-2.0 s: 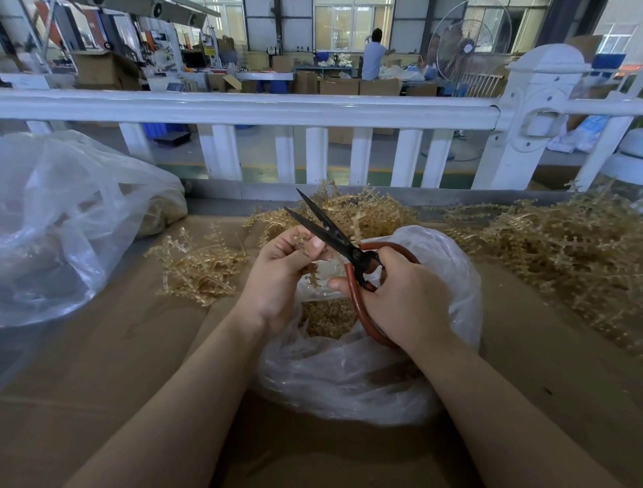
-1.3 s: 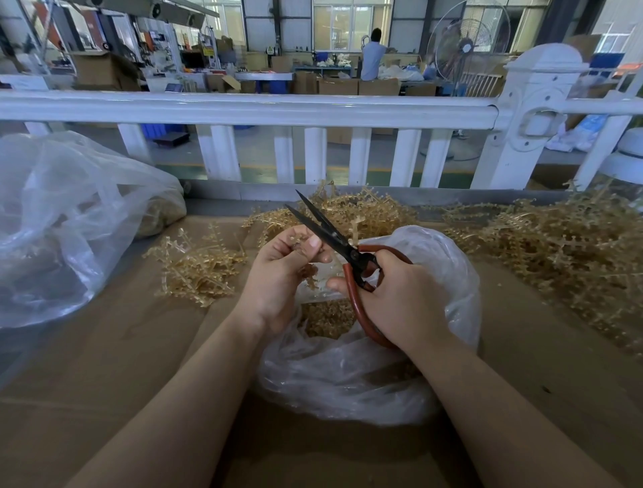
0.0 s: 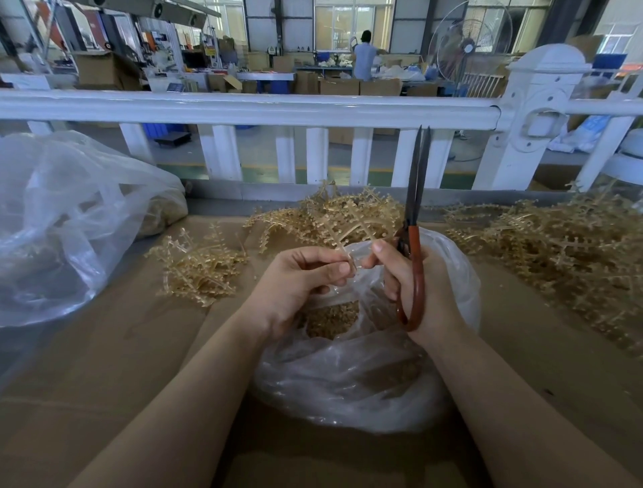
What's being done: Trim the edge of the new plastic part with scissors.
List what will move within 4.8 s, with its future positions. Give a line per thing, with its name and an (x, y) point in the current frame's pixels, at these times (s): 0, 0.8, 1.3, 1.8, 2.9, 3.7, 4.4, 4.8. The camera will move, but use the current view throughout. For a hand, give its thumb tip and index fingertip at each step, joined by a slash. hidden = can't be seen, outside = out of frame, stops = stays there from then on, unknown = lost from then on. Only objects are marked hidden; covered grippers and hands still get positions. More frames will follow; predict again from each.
red-handled scissors: (411, 230) (361, 255) (358, 262) (357, 263) (358, 261) (358, 259) (361, 253) (369, 244)
golden plastic sprig: (344, 241) (317, 230) (307, 221) (307, 220) (313, 229) (314, 233) (334, 251) (334, 242)
left hand: (351, 272)/(353, 266) (316, 237)/(320, 244) (312, 239)/(318, 233) (313, 237)/(316, 236) (318, 244)/(323, 240) (319, 245)/(320, 241) (338, 262)/(337, 259) (349, 271)/(346, 265)
right hand: (373, 238)/(369, 255) (339, 274)/(355, 261) (334, 280)/(354, 265) (332, 281)/(351, 261) (333, 278)/(352, 260) (335, 274)/(360, 268) (345, 263)/(352, 265) (348, 261)/(352, 265)

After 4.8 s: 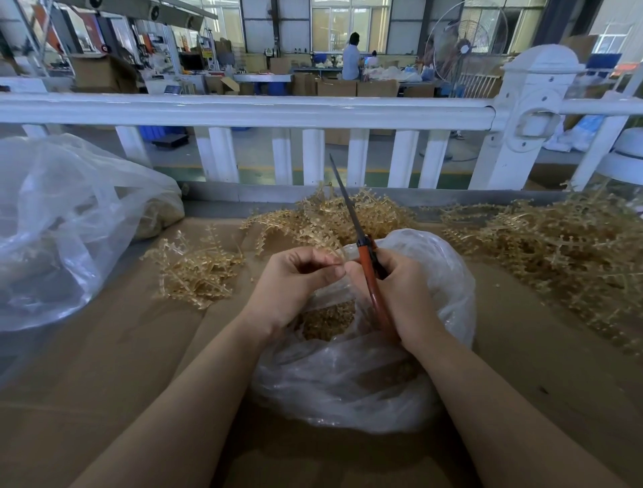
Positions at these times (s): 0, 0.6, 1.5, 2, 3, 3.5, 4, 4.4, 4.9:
red-handled scissors: (365, 247) (359, 248) (352, 260) (352, 260) (361, 247) (358, 253) (354, 261) stops
golden plastic sprig: (330, 244) (320, 237) (310, 243) (311, 241) (330, 242) (314, 242) (316, 253) stops
left hand: (345, 273)/(341, 268) (324, 249)/(327, 250) (306, 240)/(314, 243) (308, 237)/(314, 244) (336, 261)/(338, 261) (315, 240)/(318, 242) (306, 243)/(316, 237) (315, 245)/(323, 242) (315, 244)/(322, 247)
right hand: (344, 263)/(347, 267) (341, 263)/(351, 262) (329, 276)/(368, 279) (330, 276)/(368, 280) (344, 263)/(348, 271) (335, 269)/(353, 259) (330, 278)/(372, 276) stops

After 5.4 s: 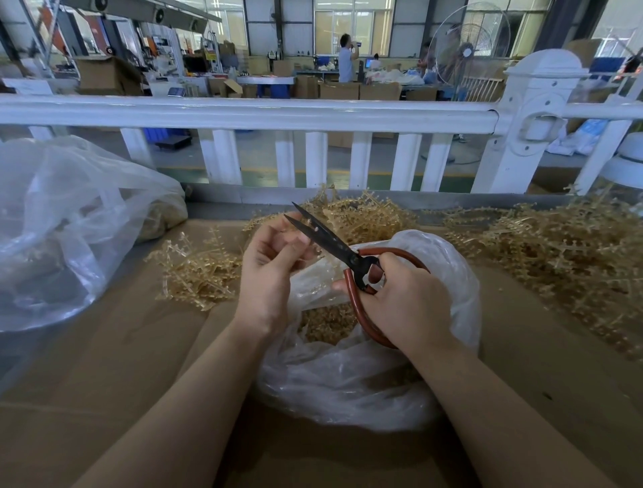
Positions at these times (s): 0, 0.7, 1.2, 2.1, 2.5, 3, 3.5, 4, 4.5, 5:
red-handled scissors: (359, 264) (358, 265) (357, 266) (358, 268) (360, 267) (360, 265) (363, 261) (364, 251) (391, 233) (398, 231)
golden plastic sprig: (320, 253) (321, 257) (321, 254) (321, 262) (322, 260) (321, 259) (321, 248) (332, 254) (352, 250) (353, 250)
left hand: (305, 240)/(305, 228) (304, 237)/(311, 237) (302, 236)/(309, 229) (301, 242)/(316, 237) (304, 242)/(314, 252) (302, 242)/(315, 247) (288, 233)/(298, 228) (307, 235)/(314, 228) (324, 261)/(328, 258) (326, 259)/(323, 255)
right hand: (336, 278)/(376, 288) (333, 283)/(368, 281) (333, 282)/(375, 291) (332, 288)/(368, 283) (336, 286)/(372, 288) (334, 283)/(389, 290) (339, 278)/(361, 275) (335, 274)/(345, 278) (364, 259)/(365, 261) (361, 269)/(367, 265)

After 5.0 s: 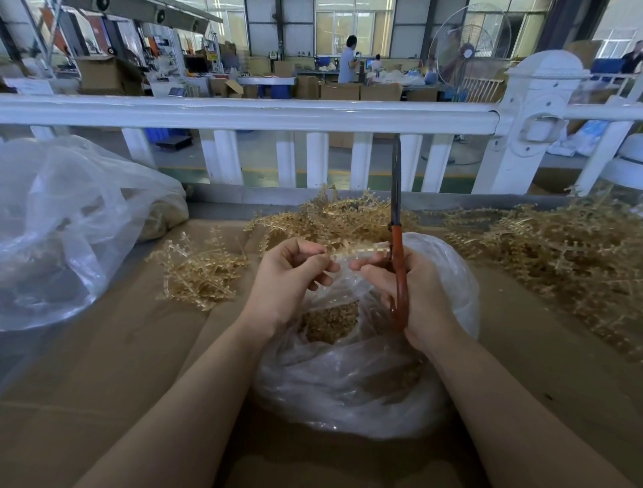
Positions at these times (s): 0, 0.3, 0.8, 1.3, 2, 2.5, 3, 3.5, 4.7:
red-handled scissors: (397, 231) (398, 231) (391, 232) (369, 245) (350, 262) stops
golden plastic sprig: (352, 251) (357, 252) (352, 241) (279, 217) (279, 217) (282, 218) (280, 219) (286, 220) (298, 220)
left hand: (325, 259)/(323, 256) (351, 273)/(342, 271) (345, 275)/(345, 272) (300, 231)/(301, 224) (308, 235)/(309, 231) (304, 236)/(310, 230) (302, 237)/(307, 232) (306, 241)/(310, 235) (314, 247)/(319, 242)
right hand: (360, 270)/(366, 265) (366, 257)/(366, 260) (360, 255)/(361, 259) (340, 266)/(354, 267) (325, 294)/(354, 272) (328, 290)/(355, 272) (326, 291)/(359, 283) (324, 290)/(364, 283) (327, 290)/(356, 276)

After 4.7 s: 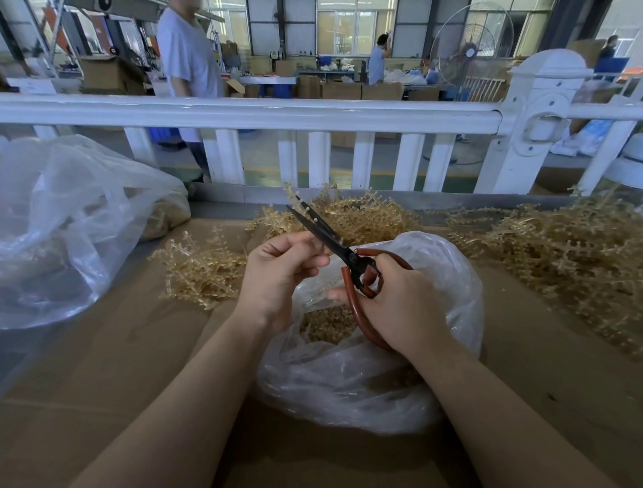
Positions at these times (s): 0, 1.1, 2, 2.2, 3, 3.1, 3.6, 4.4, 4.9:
red-handled scissors: (354, 261) (373, 246) (375, 245) (368, 246) (356, 261) stops
golden plastic sprig: (301, 218) (338, 234) (338, 233) (328, 238) (318, 239) (318, 239) stops
left hand: (317, 246)/(323, 240) (349, 264)/(352, 271) (346, 256)/(346, 255) (328, 244)/(328, 247) (317, 244)/(327, 241) (317, 244)/(324, 244) (317, 244)/(327, 243) (318, 244)/(322, 250) (316, 243)/(324, 240)
right hand: (331, 288)/(360, 275) (348, 259)/(353, 278) (354, 263)/(359, 279) (346, 261)/(356, 269) (335, 285)/(359, 270) (334, 286)/(358, 270) (334, 281)/(367, 277) stops

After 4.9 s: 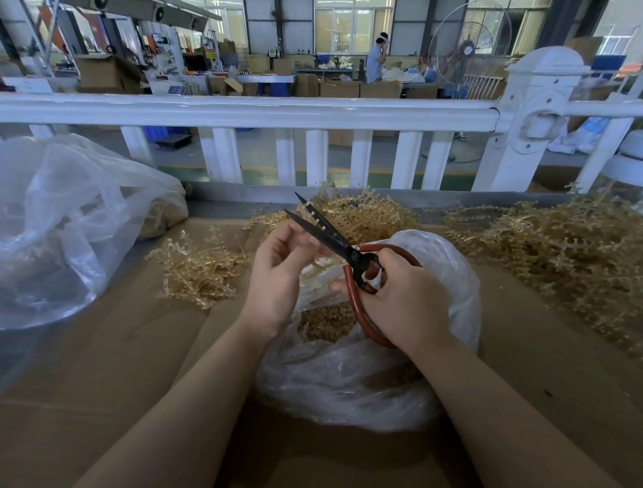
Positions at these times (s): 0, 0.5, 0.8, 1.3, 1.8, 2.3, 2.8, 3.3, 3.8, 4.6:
red-handled scissors: (356, 259) (355, 259) (356, 258) (357, 258) (357, 258) (357, 259) (355, 259) (358, 257) (370, 244) (412, 229)
golden plastic sprig: (316, 242) (313, 251) (316, 253) (317, 254) (318, 257) (319, 259) (318, 259) (317, 259) (329, 259) (350, 244)
left hand: (314, 241)/(323, 239) (313, 234)/(317, 235) (316, 242)/(321, 244) (315, 240)/(317, 239) (313, 238)/(320, 243) (310, 234)/(324, 234) (311, 237)/(324, 236) (310, 234)/(320, 241) (327, 238)/(330, 244) (334, 260)/(327, 250)
right hand: (336, 277)/(365, 274) (334, 279)/(363, 272) (333, 276)/(369, 276) (336, 279)/(367, 274) (338, 278)/(372, 278) (333, 281)/(363, 273) (332, 280)/(361, 271) (333, 275)/(362, 273) (347, 262)/(355, 259) (377, 249)/(372, 248)

